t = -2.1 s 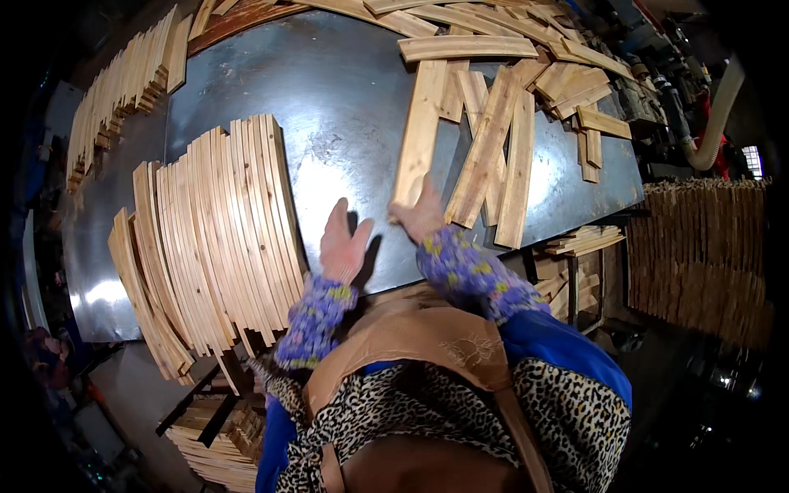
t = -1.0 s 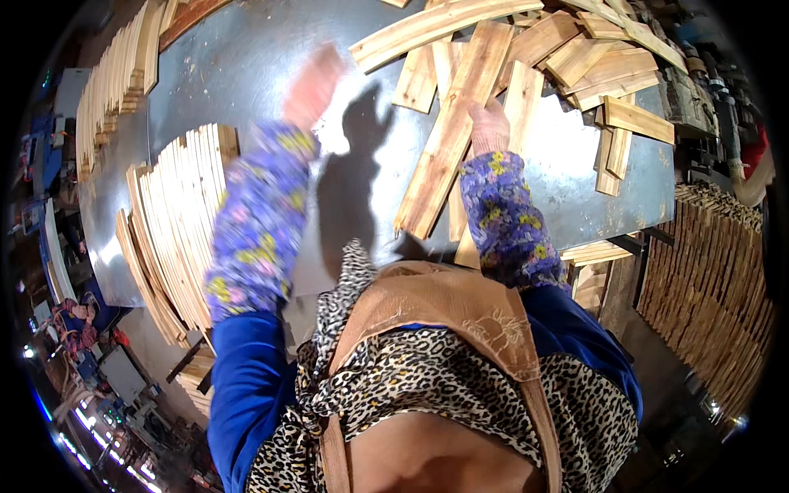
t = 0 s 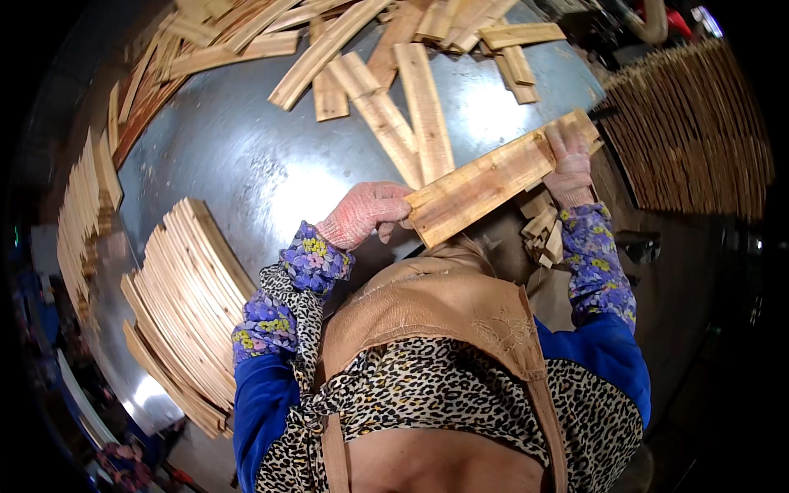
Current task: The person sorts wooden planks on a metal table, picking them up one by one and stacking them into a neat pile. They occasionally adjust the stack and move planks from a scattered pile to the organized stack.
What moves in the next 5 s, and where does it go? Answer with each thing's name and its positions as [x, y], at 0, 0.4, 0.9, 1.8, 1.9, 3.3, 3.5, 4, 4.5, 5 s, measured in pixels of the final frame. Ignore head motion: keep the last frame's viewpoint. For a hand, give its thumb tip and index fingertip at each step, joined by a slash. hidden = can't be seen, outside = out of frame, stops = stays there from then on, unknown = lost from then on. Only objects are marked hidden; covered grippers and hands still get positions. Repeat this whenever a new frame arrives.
wide brown-streaked plank: [503, 176] [556, 155] [593, 107] [595, 170] [594, 166] hidden hidden hidden hidden hidden
pale wooden plank: [425, 113] [425, 113] [425, 113] [425, 113] [425, 113] [439, 126] [386, 135] [215, 311] [215, 311] hidden
knotty wooden plank: [380, 117] [380, 117] [380, 117] [380, 117] [380, 117] [380, 117] [380, 117] [380, 117] [341, 124] [214, 284]
left hand: [407, 203]/[415, 205] [526, 114]/[528, 126] [514, 154]/[506, 151] [708, 109]/[713, 137] [710, 111]/[716, 140] unknown
right hand: [551, 160]/[550, 127] [547, 208]/[549, 199] [597, 164]/[596, 155] [576, 187]/[580, 198] [575, 185]/[579, 196] [428, 95]/[432, 97] [375, 117]/[390, 104] [256, 313]/[248, 280] [357, 155]/[353, 151] outside

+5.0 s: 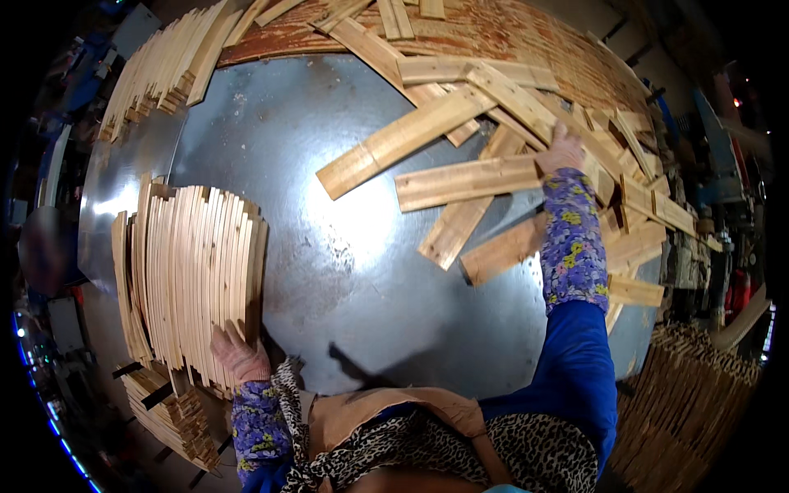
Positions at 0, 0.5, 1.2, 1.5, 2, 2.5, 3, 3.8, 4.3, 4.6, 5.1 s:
long pale plank: [404, 139] [433, 123] [309, 202] [314, 238] [260, 249] [261, 226] [261, 226] [261, 226] [261, 226] hidden hidden
light pine plank: [528, 113] [491, 194] [430, 177] [340, 237] [272, 259] [270, 239] [270, 239] [270, 239] [270, 239] hidden hidden
wide golden plank: [401, 68] [401, 68] [401, 68] [401, 68] [401, 68] [375, 94] [390, 126] [390, 126] [372, 109] [337, 151] [322, 99]
pale wooden plank: [475, 71] [475, 71] [475, 71] [475, 71] [475, 71] [475, 71] [462, 76] [278, 234] [245, 202] [245, 202] hidden
tan knotty plank: hidden hidden hidden hidden hidden [451, 95] [451, 95] [462, 113] [390, 138] [368, 202] hidden
left hand: [256, 334]/[230, 316] [375, 183]/[354, 151] [284, 260]/[301, 257] [295, 276]/[310, 285] [291, 326]/[275, 301] [360, 181]/[367, 180] [363, 170]/[371, 169] [278, 318]/[263, 293] [388, 178]/[357, 162] [331, 197]/[337, 197] [323, 136]/[328, 143]
right hand: [541, 153]/[558, 124] [523, 212]/[516, 168] [428, 195]/[436, 164] [324, 230]/[327, 238] [303, 281]/[305, 259] [402, 147]/[414, 145] [444, 90]/[440, 102] [523, 154]/[529, 118] [415, 144]/[403, 153] [382, 217]/[380, 209] [303, 290]/[312, 272]

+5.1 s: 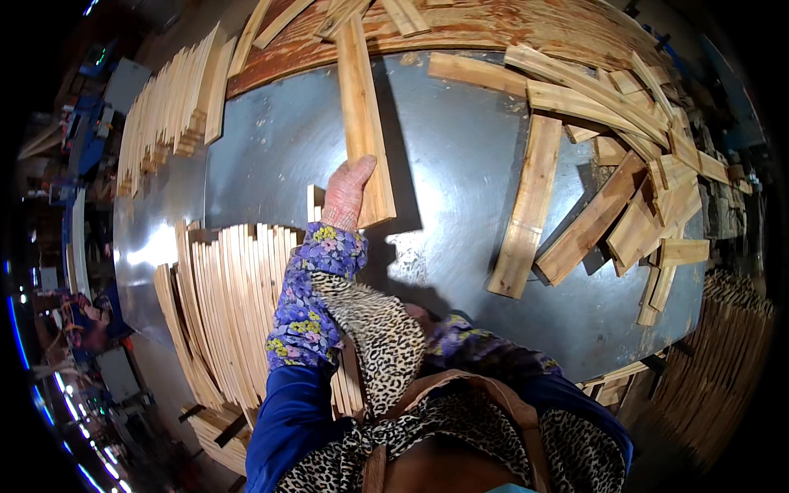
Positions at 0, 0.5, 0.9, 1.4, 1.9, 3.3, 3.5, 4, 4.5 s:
wide golden plank: [361, 117] [376, 155] [366, 253] [407, 268] [321, 311] hidden hidden [247, 363] [247, 363]
plank with dark-marked edge: [528, 203] [525, 210] [459, 285] [473, 299] [419, 271] [364, 379] [307, 398] [358, 489] [296, 459]
left hand: [373, 155]/[375, 160] [388, 215]/[378, 204] [379, 307]/[378, 293] [413, 323]/[407, 305] [345, 359]/[330, 343] [361, 402]/[363, 396] [317, 444]/[305, 439] [363, 492]/[355, 484] [303, 472]/[285, 456]
right hand: [373, 310]/[377, 290] [502, 243]/[533, 212] [471, 298]/[456, 272] [497, 330]/[467, 325] [434, 308]/[450, 263] [390, 373]/[384, 362] [408, 278]/[411, 258] [343, 221]/[351, 223] [354, 269]/[365, 265]

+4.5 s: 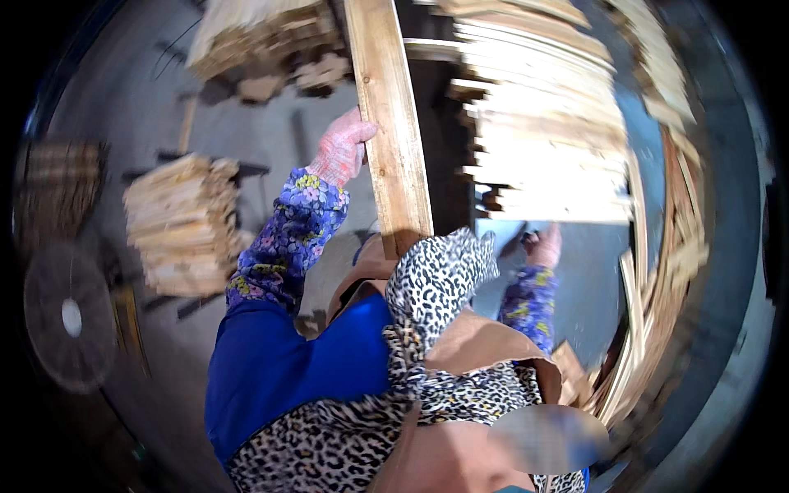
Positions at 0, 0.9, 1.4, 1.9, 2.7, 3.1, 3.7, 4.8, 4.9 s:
tan wooden plank: hidden [575, 137] [567, 237] [535, 222] [550, 194] hidden hidden hidden hidden
pale knotted plank: hidden [606, 249] [606, 249] [568, 257] [554, 204] [550, 194] hidden hidden hidden
wide plank with dark knot: hidden hidden [612, 364] [612, 364] [604, 276] [601, 264] [600, 241] [563, 270] [565, 246]
light pine plank: hidden hidden hidden hidden [592, 376] [584, 321] [568, 209] [561, 201] [561, 201]
knotty wooden plank: hidden hidden hidden hidden hidden [578, 398] [578, 398] [582, 325] [574, 319]
left hand: [374, 130]/[388, 106] [460, 219]/[459, 205] [499, 216]/[486, 218] [460, 211]/[481, 202] [511, 240]/[538, 221] [546, 250]/[542, 242] [546, 230]/[546, 231] [537, 263]/[534, 250] [514, 239]/[525, 226]
right hand: [556, 222]/[546, 225] [587, 198]/[604, 192] [539, 264]/[524, 264] [521, 272]/[528, 285] [581, 263]/[577, 264] [538, 337]/[558, 347] [508, 221]/[505, 208] [571, 320]/[565, 319] [566, 320]/[562, 317]

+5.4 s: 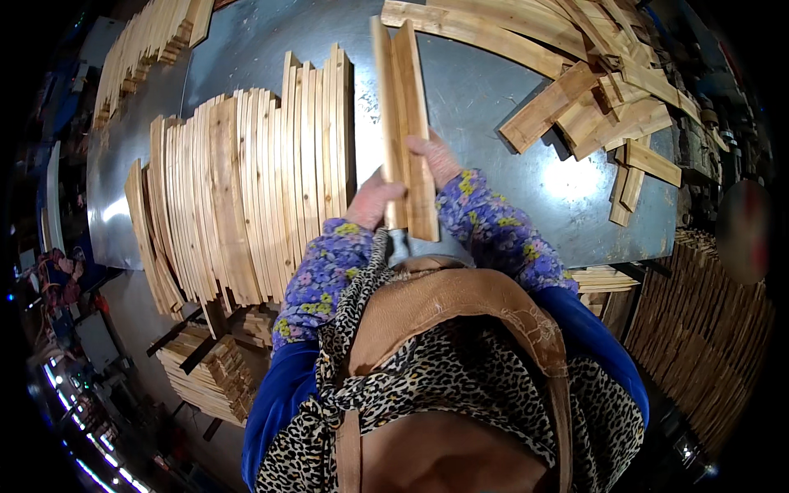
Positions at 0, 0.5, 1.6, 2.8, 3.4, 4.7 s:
knotty wooden plank: [390, 123] [348, 142] hidden hidden hidden hidden
golden wooden plank: [417, 129] [380, 142] hidden hidden hidden hidden
long pale plank: [478, 33] [478, 33] [474, 29] [371, 138] hidden hidden
pale wooden plank: hidden hidden hidden hidden [537, 91] [369, 132]
left hand: [401, 184]/[384, 166] [374, 210]/[357, 194] [411, 29]/[402, 4] [395, 206]/[388, 188] [422, 147]/[411, 112] [443, 119]/[416, 96]
right hand: [409, 136]/[411, 125] [385, 146]/[369, 164] [504, 67]/[515, 40] [392, 185]/[399, 170] [549, 122]/[557, 90] [401, 181]/[402, 160]

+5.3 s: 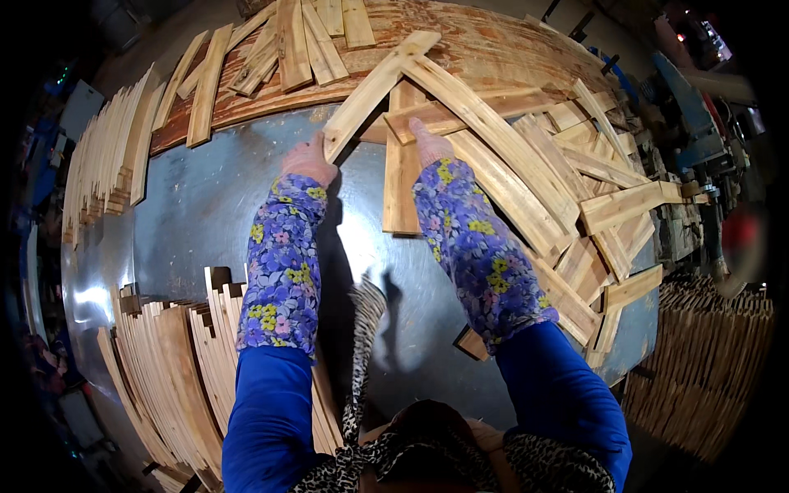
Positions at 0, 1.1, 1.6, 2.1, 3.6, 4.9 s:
wide golden plank: [185, 376] [185, 376] [185, 376] [185, 376] [194, 381] [200, 405]
pale yellow plank: [374, 90] [363, 304] [353, 334] [344, 362] hidden hidden
reddish-brown plank: [469, 111] [428, 418] [371, 425] [358, 460] hidden hidden
orange-streaked plank: [402, 163] [402, 163] [391, 244] [377, 233] hidden hidden
long tan plank: hidden hidden hidden [385, 171] [385, 171] [373, 348]
left hand: [337, 171]/[319, 135] [388, 361]/[367, 341] [347, 361]/[368, 353] [335, 388]/[366, 397] [221, 426]/[184, 412] [390, 409]/[377, 395]
right hand: [414, 120]/[432, 141] [444, 402]/[450, 367] [396, 300]/[423, 268] [365, 307]/[393, 268] [447, 223]/[431, 168] [501, 311]/[506, 272]

